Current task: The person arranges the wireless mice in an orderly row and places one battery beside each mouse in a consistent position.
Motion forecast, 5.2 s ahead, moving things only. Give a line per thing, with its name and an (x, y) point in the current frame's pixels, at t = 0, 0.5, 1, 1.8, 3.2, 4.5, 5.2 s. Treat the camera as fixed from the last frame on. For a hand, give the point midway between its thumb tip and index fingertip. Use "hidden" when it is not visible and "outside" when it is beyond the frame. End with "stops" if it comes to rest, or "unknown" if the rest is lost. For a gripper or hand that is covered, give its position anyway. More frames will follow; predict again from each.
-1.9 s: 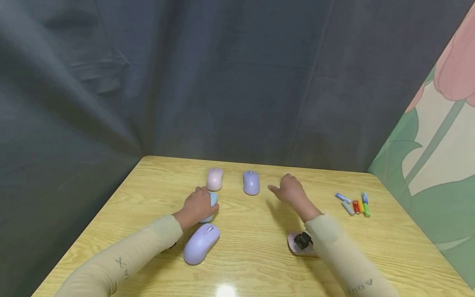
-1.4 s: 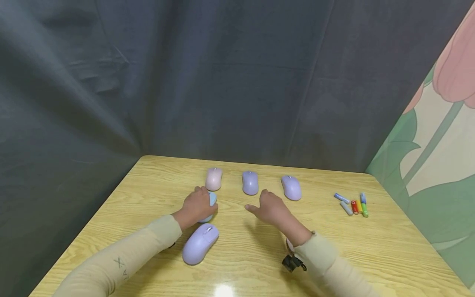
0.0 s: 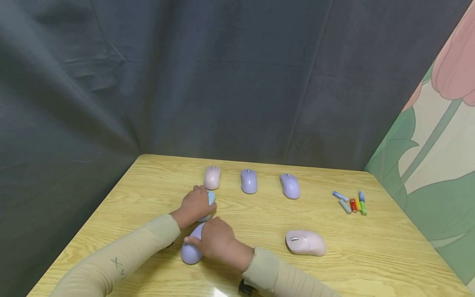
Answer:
lavender wireless mouse: (197, 244) (200, 245) (206, 246) (208, 246) (229, 223) (248, 211) (250, 210)
right hand: (204, 240) (207, 240) (210, 240) (211, 239) (233, 219) (250, 209) (252, 208)

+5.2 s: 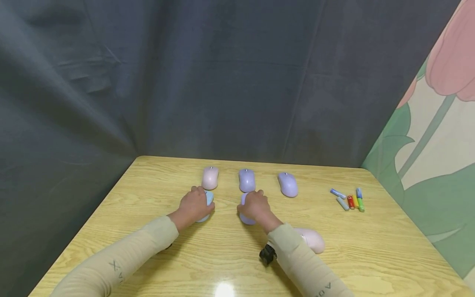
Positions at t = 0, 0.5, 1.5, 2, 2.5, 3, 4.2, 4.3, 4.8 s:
right hand: (250, 207) (250, 207) (251, 202) (258, 191) (270, 191) (279, 205) (296, 240) stops

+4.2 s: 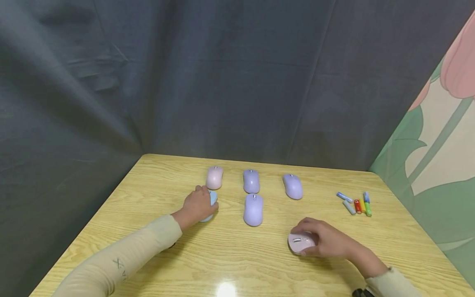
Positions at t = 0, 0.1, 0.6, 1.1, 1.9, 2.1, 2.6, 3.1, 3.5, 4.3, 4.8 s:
pale pink wireless mouse: (307, 243) (306, 243) (306, 244) (306, 244) (306, 233) (304, 228) (304, 217) stops
right hand: (300, 243) (300, 244) (301, 245) (301, 244) (300, 226) (301, 221) (304, 209) (307, 205) (307, 207) (305, 210) (304, 211)

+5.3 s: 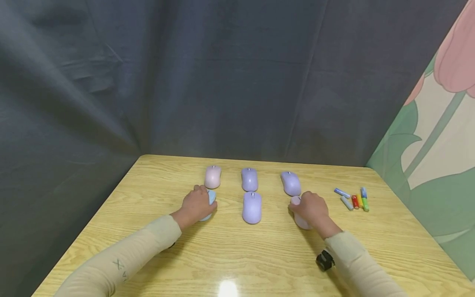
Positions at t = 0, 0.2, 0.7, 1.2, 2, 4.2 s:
right hand: (303, 207) (303, 207) (304, 206) (303, 205) (314, 196) (374, 195)

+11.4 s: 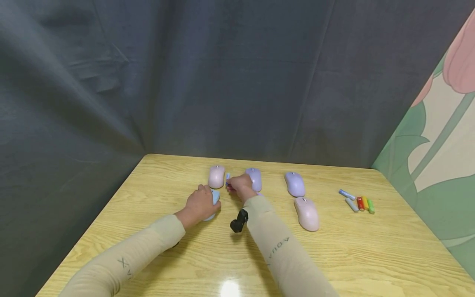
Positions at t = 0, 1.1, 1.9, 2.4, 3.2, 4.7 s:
right hand: (233, 182) (233, 185) (234, 185) (234, 185) (235, 183) (269, 164)

